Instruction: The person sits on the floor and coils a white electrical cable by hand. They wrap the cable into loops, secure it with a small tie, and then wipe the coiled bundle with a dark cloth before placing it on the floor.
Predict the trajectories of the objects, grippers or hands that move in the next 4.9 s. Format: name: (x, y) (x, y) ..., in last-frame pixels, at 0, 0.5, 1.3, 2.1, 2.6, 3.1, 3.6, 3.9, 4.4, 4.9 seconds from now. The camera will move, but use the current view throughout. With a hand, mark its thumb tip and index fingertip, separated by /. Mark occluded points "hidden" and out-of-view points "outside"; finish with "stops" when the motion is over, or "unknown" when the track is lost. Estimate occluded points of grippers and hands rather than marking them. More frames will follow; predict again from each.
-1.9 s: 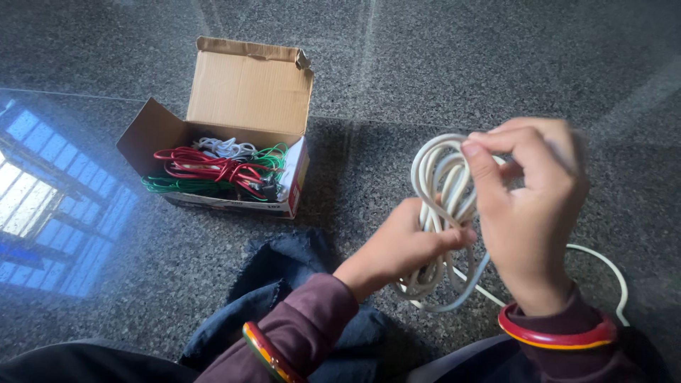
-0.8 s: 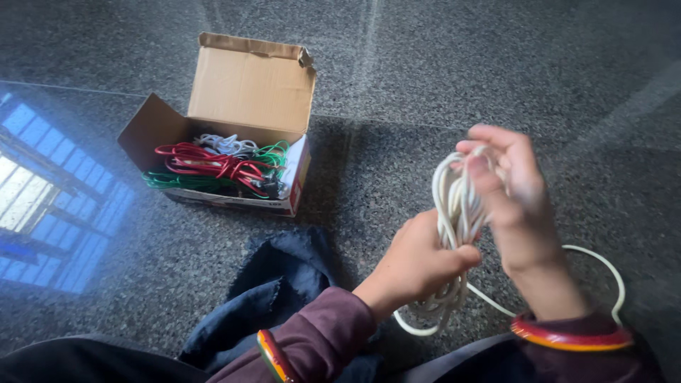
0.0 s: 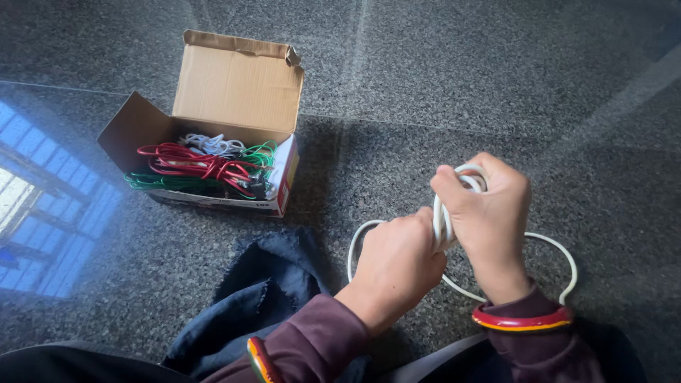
white electrical cable: (438, 229) (436, 223) (403, 201) (292, 117) (373, 160) (392, 197) (372, 187) (381, 185) (385, 180) (378, 173)
left hand: (437, 254)/(432, 237) (433, 243)/(429, 231) (424, 215)/(428, 195) (313, 95)/(306, 88) (389, 183)/(388, 172) (403, 226)/(407, 214) (389, 211)/(394, 211) (400, 205)/(396, 197) (405, 184)/(408, 179) (403, 183)/(382, 174)
right hand: (440, 172)/(452, 189) (432, 184)/(455, 158) (398, 187)/(402, 148) (396, 256)/(400, 263) (421, 223)/(428, 200) (427, 215)/(453, 191) (472, 198)/(475, 193) (452, 182)/(450, 175) (412, 214)/(413, 163) (379, 217)/(392, 195)

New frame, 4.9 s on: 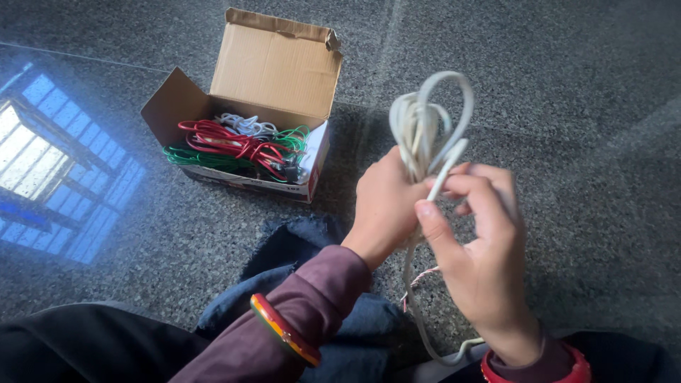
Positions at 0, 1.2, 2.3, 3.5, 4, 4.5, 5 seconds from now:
white electrical cable: (420, 165) (503, 200) (478, 211) (489, 227) (476, 225) (468, 232) (476, 230)
left hand: (445, 177)/(422, 167) (506, 256)/(487, 196) (471, 242)/(465, 215) (489, 265)/(470, 238) (489, 261)/(481, 242) (482, 275)/(459, 262) (480, 265)/(458, 257)
right hand: (421, 209)/(437, 187) (496, 174)/(549, 130) (486, 174)/(515, 151) (504, 175)/(527, 138) (494, 189)/(472, 146) (497, 171)/(494, 172) (503, 169)/(498, 167)

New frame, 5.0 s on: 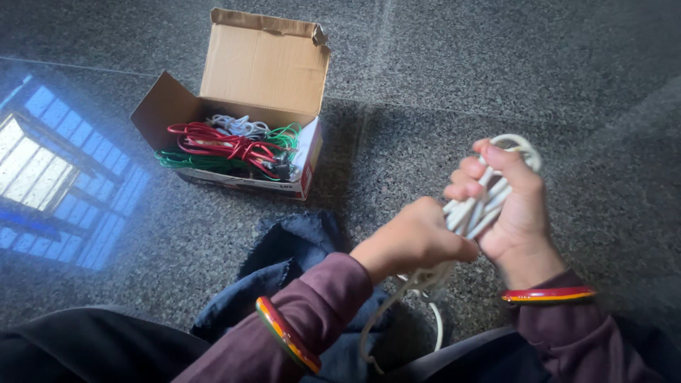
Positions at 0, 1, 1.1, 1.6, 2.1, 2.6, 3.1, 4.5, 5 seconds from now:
white electrical cable: (466, 218) (326, 109) (318, 107) (371, 108) (426, 160) (411, 154) (420, 161) (431, 165) (454, 194)
left hand: (471, 253)/(450, 246) (362, 115)/(360, 125) (351, 112)/(350, 122) (389, 140)/(370, 127) (429, 185)/(412, 171) (393, 165)/(390, 160) (414, 184)/(401, 171) (453, 179)/(415, 174) (470, 202)/(437, 190)
right hand: (490, 155)/(485, 154) (396, 254)/(389, 255) (419, 242)/(413, 235) (511, 165)/(517, 156) (473, 170)/(496, 153) (487, 187)/(471, 171) (475, 162)/(480, 164) (475, 163)/(483, 157) (452, 156)/(482, 135)

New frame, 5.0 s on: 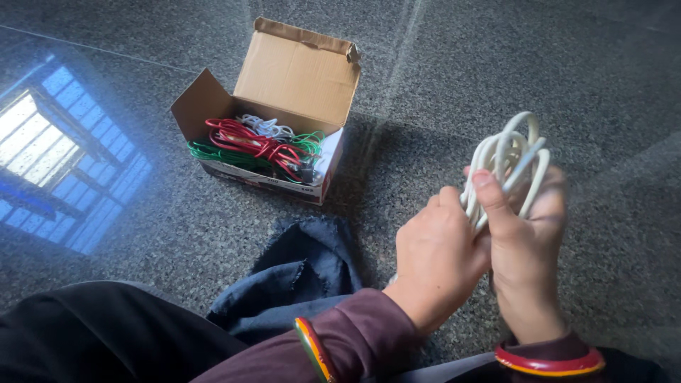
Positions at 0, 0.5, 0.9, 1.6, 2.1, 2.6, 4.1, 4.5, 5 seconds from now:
white electrical cable: (479, 213) (501, 218) (491, 219) (489, 218) (488, 232) (459, 197) (441, 192) (434, 201) (429, 228)
left hand: (493, 221)/(461, 208) (513, 262)/(477, 187) (501, 276)/(457, 203) (489, 273)/(470, 245) (490, 280)/(493, 272) (477, 227)/(480, 224) (447, 221)/(429, 211) (438, 227)/(418, 211) (430, 248)/(413, 225)
right hand: (483, 176)/(511, 160) (495, 187)/(505, 165) (480, 192)/(487, 170) (481, 194)/(507, 137) (479, 191)/(490, 164) (529, 191)/(465, 184) (458, 251)/(450, 235) (438, 262)/(437, 253) (439, 257)/(442, 250)

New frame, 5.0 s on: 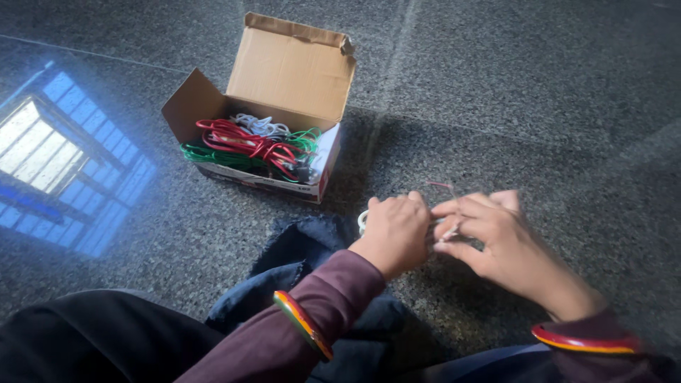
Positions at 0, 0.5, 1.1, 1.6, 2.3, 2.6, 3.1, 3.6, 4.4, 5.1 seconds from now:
white electrical cable: (431, 221) (435, 224) (428, 222) (411, 221) (408, 225) (408, 225) (409, 224) (409, 210) (417, 226) (423, 232)
left hand: (432, 242)/(415, 218) (435, 246)/(415, 213) (428, 228)/(416, 216) (398, 185)/(409, 195) (417, 213)/(421, 208) (419, 203)/(414, 205) (413, 197)/(413, 200) (415, 203)/(413, 199) (444, 245)/(421, 208) (431, 243)/(426, 214)
right hand: (441, 250)/(443, 243) (438, 242)/(444, 234) (436, 237)/(435, 230) (435, 228)/(429, 224) (432, 223)/(440, 208) (437, 213)/(430, 193) (435, 216)/(431, 206) (418, 218)/(424, 204) (432, 216)/(429, 213) (437, 210)/(438, 208)

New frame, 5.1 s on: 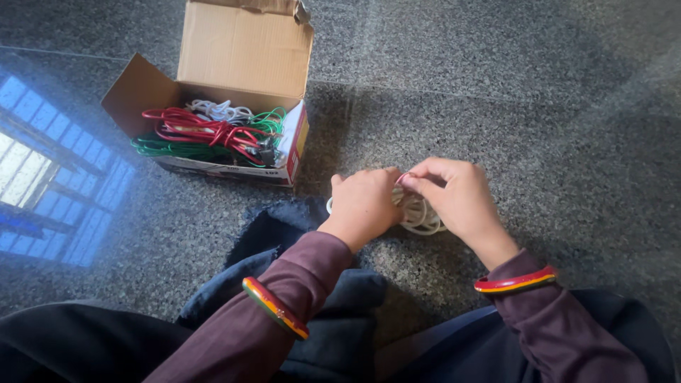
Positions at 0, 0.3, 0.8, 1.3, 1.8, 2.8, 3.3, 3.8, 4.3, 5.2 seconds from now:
white electrical cable: (396, 205) (392, 207) (391, 198) (381, 194) (377, 194) (387, 200) (390, 199) (388, 197) (383, 197) (392, 197)
left hand: (406, 216)/(398, 187) (394, 214)/(394, 189) (397, 217)/(388, 188) (386, 183)/(375, 177) (372, 177)/(379, 189) (401, 203)/(400, 190) (407, 195)/(396, 191) (393, 183)/(392, 186) (383, 191)/(376, 191) (391, 196)/(395, 201)
right hand: (407, 181)/(409, 179) (408, 174)/(406, 171) (419, 161)/(415, 160) (412, 180)/(404, 173) (411, 188)/(402, 177) (405, 179)/(407, 169) (416, 185)/(410, 178) (403, 187)/(397, 152) (392, 191)/(382, 165) (404, 190)/(388, 168)

